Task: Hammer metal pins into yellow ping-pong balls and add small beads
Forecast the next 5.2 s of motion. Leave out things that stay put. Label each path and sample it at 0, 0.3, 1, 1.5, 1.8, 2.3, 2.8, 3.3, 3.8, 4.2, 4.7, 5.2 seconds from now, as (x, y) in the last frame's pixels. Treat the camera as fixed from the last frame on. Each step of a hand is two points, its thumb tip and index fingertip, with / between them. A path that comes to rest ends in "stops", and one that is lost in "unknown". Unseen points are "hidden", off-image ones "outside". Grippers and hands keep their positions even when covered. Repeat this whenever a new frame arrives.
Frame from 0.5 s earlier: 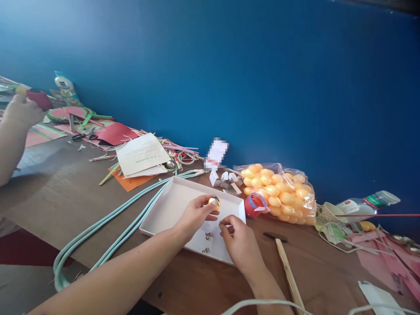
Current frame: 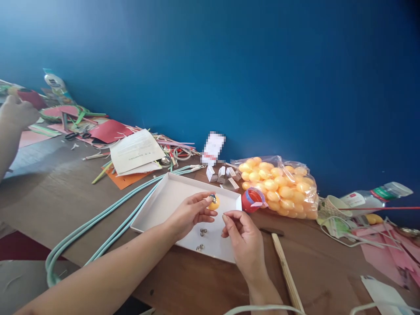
yellow ball studded with metal pins: (213, 201) (216, 203) (218, 207) stops
left hand: (214, 198)/(216, 195) (214, 199)/(219, 196) (217, 205)/(220, 200) (219, 206)/(221, 201) (220, 208)/(222, 202) stops

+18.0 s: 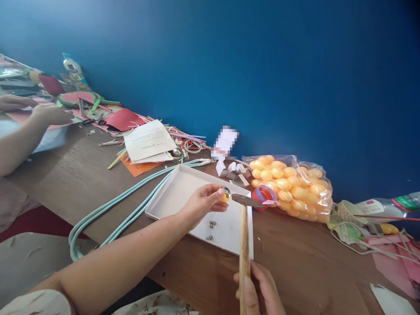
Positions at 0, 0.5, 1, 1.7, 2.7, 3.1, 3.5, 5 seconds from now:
yellow ball studded with metal pins: (224, 196) (223, 193) (223, 195) (221, 193) (228, 200) (231, 202) (232, 203) (233, 206)
small metal pin: hidden hidden hidden (212, 225) (234, 211) (239, 211) (244, 209) (239, 211)
left hand: (226, 188)/(226, 190) (225, 188)/(225, 190) (225, 188)/(225, 190) (225, 187)/(223, 188) (229, 193)/(229, 195) (230, 196)/(233, 197) (231, 198)/(235, 198) (233, 200)/(237, 201)

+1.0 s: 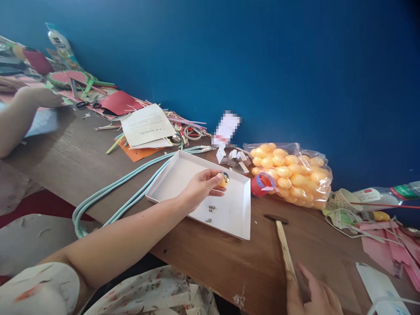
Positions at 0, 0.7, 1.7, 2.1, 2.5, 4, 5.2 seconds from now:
yellow ball studded with metal pins: (222, 180) (221, 179) (227, 186) (231, 187) (232, 188) stops
small metal pin: hidden (211, 209) (233, 196) (238, 196) (244, 193) (238, 195) (238, 196)
left hand: (225, 174)/(225, 175) (225, 172)/(223, 174) (228, 179)/(229, 181) (230, 181)/(233, 182) (231, 183)/(235, 184) (233, 185)/(237, 186) (233, 185)/(236, 187)
right hand: (289, 270)/(297, 259) (219, 207)/(215, 207) (237, 196)/(235, 195) (242, 196)/(241, 196) (246, 197)/(245, 198) (240, 199)/(240, 198) (242, 199)/(242, 199)

